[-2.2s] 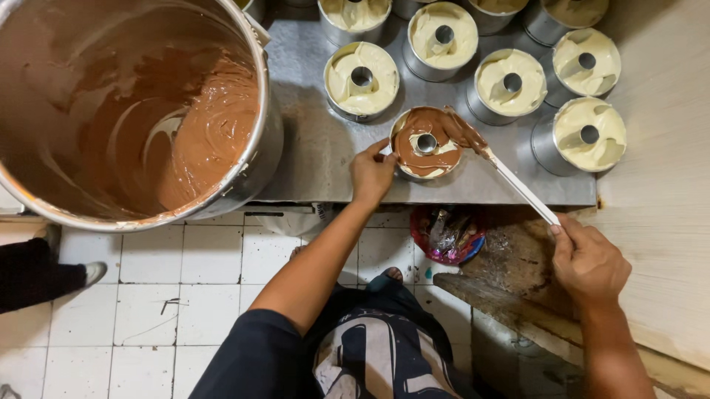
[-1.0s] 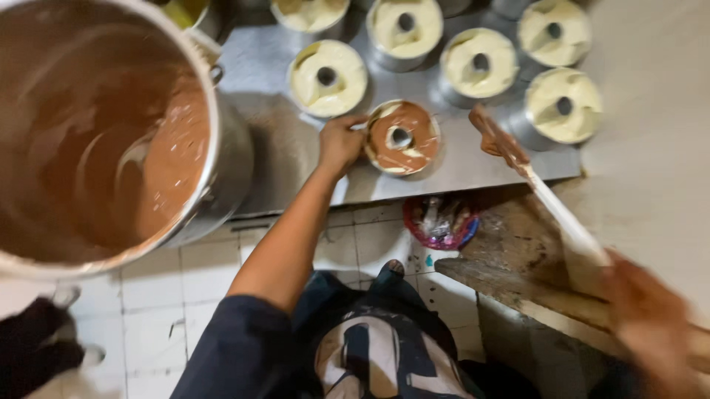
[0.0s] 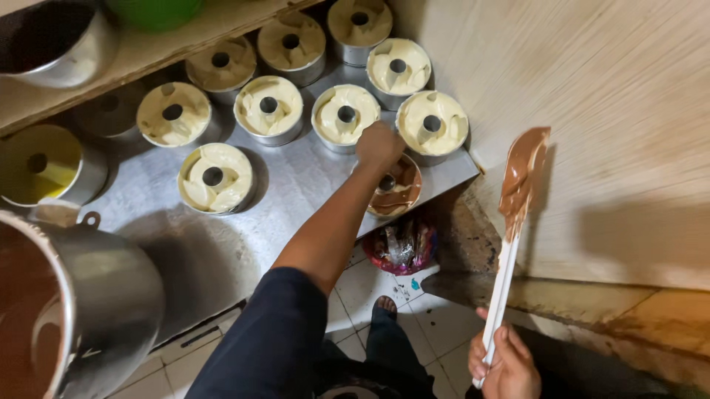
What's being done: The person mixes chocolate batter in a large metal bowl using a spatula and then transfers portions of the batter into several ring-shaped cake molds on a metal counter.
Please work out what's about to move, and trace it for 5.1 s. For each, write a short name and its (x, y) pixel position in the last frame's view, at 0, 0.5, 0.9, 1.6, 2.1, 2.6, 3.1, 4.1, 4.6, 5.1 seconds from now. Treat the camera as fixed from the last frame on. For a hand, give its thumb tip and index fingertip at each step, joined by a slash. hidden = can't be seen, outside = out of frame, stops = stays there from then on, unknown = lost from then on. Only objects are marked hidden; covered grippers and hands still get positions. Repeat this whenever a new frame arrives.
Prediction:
white-handled spatula: (509, 253) (495, 266) (476, 241) (415, 133) (351, 157) (330, 165) (116, 265) (251, 342) (263, 293) (341, 248)
large metal bowl of chocolate batter: (53, 305) (53, 305) (53, 305) (53, 305) (53, 305) (25, 300) (147, 267) (163, 271) (105, 296) (19, 327)
ring cake mold with chocolate-topped batter: (393, 185) (393, 185) (393, 185) (431, 151) (413, 173) stops
ring cake mold with batter: (432, 124) (432, 119) (416, 84) (299, 224) (298, 218) stops
left hand: (392, 138)/(387, 134) (402, 114)/(397, 111) (375, 91)/(360, 97) (262, 245)/(258, 253) outside/(108, 398) outside outside outside outside outside
right hand: (502, 329)/(479, 310) (489, 337)/(452, 328) (419, 308)/(410, 314) (386, 186)/(379, 194) (340, 221)/(338, 211) (353, 223)/(350, 232) (204, 241)/(163, 253) (295, 335)/(287, 328) (335, 309)/(322, 308) (399, 273)/(395, 262)

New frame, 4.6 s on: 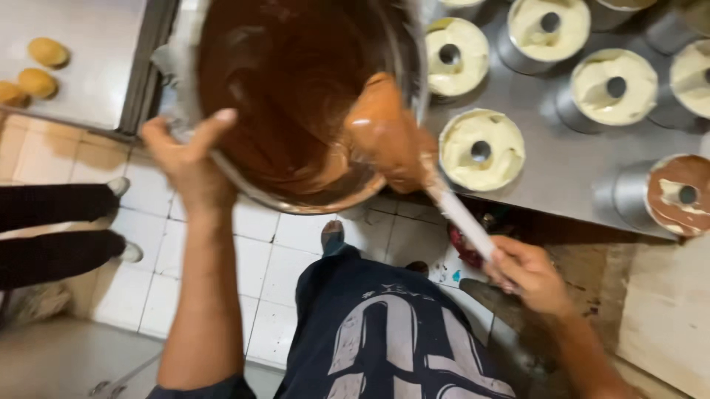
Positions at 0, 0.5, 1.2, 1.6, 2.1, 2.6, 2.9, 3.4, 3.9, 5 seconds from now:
white-handled spatula: (438, 191) (517, 206) (521, 233) (520, 242) (564, 259) (427, 142) (394, 148) (382, 220) (480, 189) (523, 201)
large metal bowl of chocolate batter: (305, 94) (239, 68) (242, 63) (248, 63) (253, 65) (341, 98) (357, 105) (354, 98) (296, 76) (213, 55)
left hand: (239, 114)/(187, 111) (157, 89)/(163, 81) (173, 78)/(174, 74) (189, 81)/(195, 59) (191, 86)/(188, 96) (250, 123)/(196, 99) (273, 147)/(210, 117) (285, 135)/(219, 117) (209, 84)/(201, 81) (268, 188)/(275, 190)
right hand: (498, 251)/(480, 241) (564, 268)/(564, 256) (567, 290)/(570, 273) (550, 306)/(556, 293) (597, 330)/(600, 329) (505, 191)/(482, 160) (440, 173)/(413, 136) (429, 245)/(415, 251) (534, 266)/(511, 263) (593, 251)/(590, 241)

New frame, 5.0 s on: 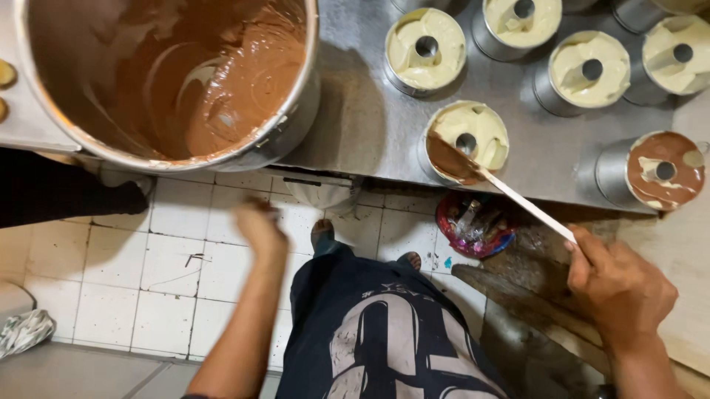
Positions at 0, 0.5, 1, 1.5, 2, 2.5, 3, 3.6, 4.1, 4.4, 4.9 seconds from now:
white-handled spatula: (510, 193) (547, 209) (582, 192) (629, 213) (566, 218) (563, 144) (501, 105) (355, 147) (362, 224) (363, 205) (550, 186)
large metal bowl of chocolate batter: (172, 67) (172, 67) (172, 67) (172, 67) (172, 67) (196, 55) (253, 60) (321, 111) (329, 111) (328, 100) (206, 65)
ring cake mold with batter: (466, 144) (466, 145) (463, 145) (469, 144) (488, 147) stops
left hand: (251, 200)/(259, 201) (423, 163)/(420, 152) (435, 136)/(424, 128) (442, 130)/(439, 127) (432, 146)/(436, 128) (11, 96)/(68, 149) (134, 113)/(128, 114) (225, 189)/(168, 139) (258, 183)/(192, 140) (241, 129)/(180, 119) (106, 66)/(110, 69)
right hand: (582, 238)/(578, 229) (623, 256)/(615, 226) (659, 224)/(655, 204) outside (568, 286)/(550, 275) (559, 238)/(544, 220) (549, 201)/(541, 180) (416, 166)/(394, 135) (410, 250)/(395, 250) (424, 253)/(407, 258) (619, 253)/(599, 247)

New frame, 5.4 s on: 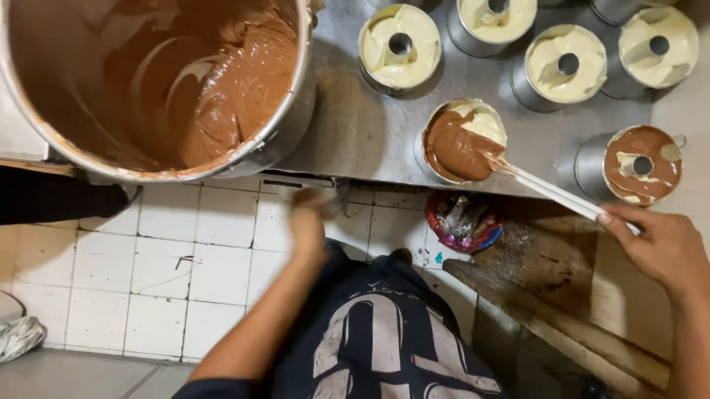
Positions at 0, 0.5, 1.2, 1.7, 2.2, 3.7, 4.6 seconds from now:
white-handled spatula: (530, 181) (539, 175) (534, 176) (562, 162) (575, 156) (521, 218) (509, 220)
ring cake mold with batter: (463, 141) (466, 138) (443, 134) (440, 132) (442, 132) (456, 138) (450, 137)
left hand: (308, 209)/(312, 208) (438, 170)/(424, 149) (419, 108)/(422, 100) (422, 104)/(432, 93) (421, 105)/(429, 92) (411, 145)/(413, 128) (416, 152)/(411, 133)
right hand: (603, 218)/(604, 211) (620, 207)/(617, 190) (611, 190)/(608, 176) (669, 180)/(657, 172) (619, 234)/(620, 234) (590, 293)/(594, 265) (557, 281)/(567, 249)

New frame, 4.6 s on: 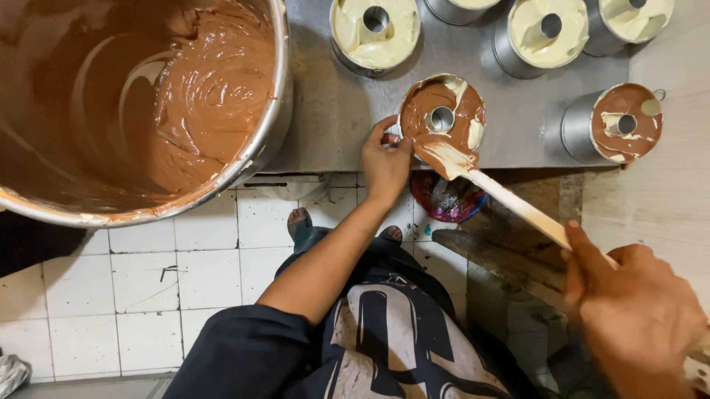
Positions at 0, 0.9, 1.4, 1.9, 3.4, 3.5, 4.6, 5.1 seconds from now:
white-handled spatula: (513, 202) (538, 186) (528, 181) (543, 161) (608, 102) (564, 116) (512, 114) (617, 107)
ring cake mold with batter: (442, 120) (432, 130) (431, 129) (432, 125) (421, 120) (421, 118) (434, 130) (443, 126)
left hand: (407, 139)/(399, 118) (382, 158)/(380, 152) (415, 168)/(396, 161) (395, 138)/(389, 116) (380, 109)/(377, 95) (379, 124)/(381, 103) (396, 154)/(387, 132) (408, 146)/(401, 124)
right hand: (567, 259)/(572, 225) (627, 218)/(617, 193) (623, 211)/(609, 184) (653, 181)/(634, 156) (678, 166)/(698, 196) (630, 196)/(620, 195) (589, 146)/(586, 164) (663, 207)/(630, 204)

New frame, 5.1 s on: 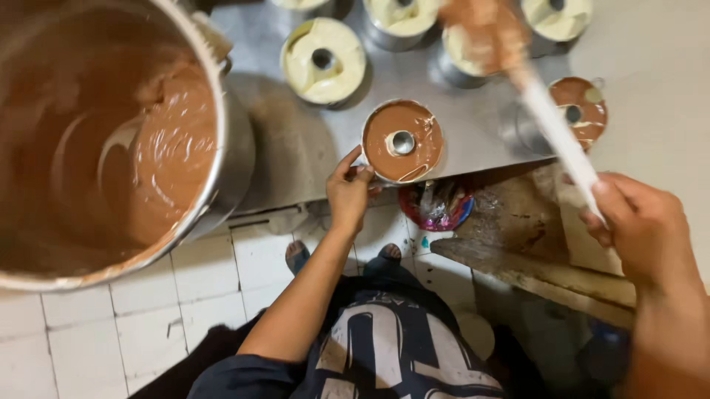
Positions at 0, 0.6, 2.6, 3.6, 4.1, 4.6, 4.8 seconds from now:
white-handled spatula: (538, 102) (669, 190) (523, 222) hidden hidden (536, 264) (556, 253)
ring cake mold with batter: (403, 142) (494, 118) (500, 120) stops
ring cake mold with pale batter: (472, 49) (472, 49) (472, 49) (488, 40) (493, 37) (484, 25) (507, 7)
left hand: (370, 165)/(361, 147) (466, 139)/(457, 121) (222, 272)/(221, 257) (455, 58)/(445, 65) (461, 49)/(448, 64) (445, 36)/(430, 48) (451, 31)/(451, 47)
right hand: (598, 184)/(572, 185) (664, 279)/(642, 273) (559, 294)/(569, 278) unknown

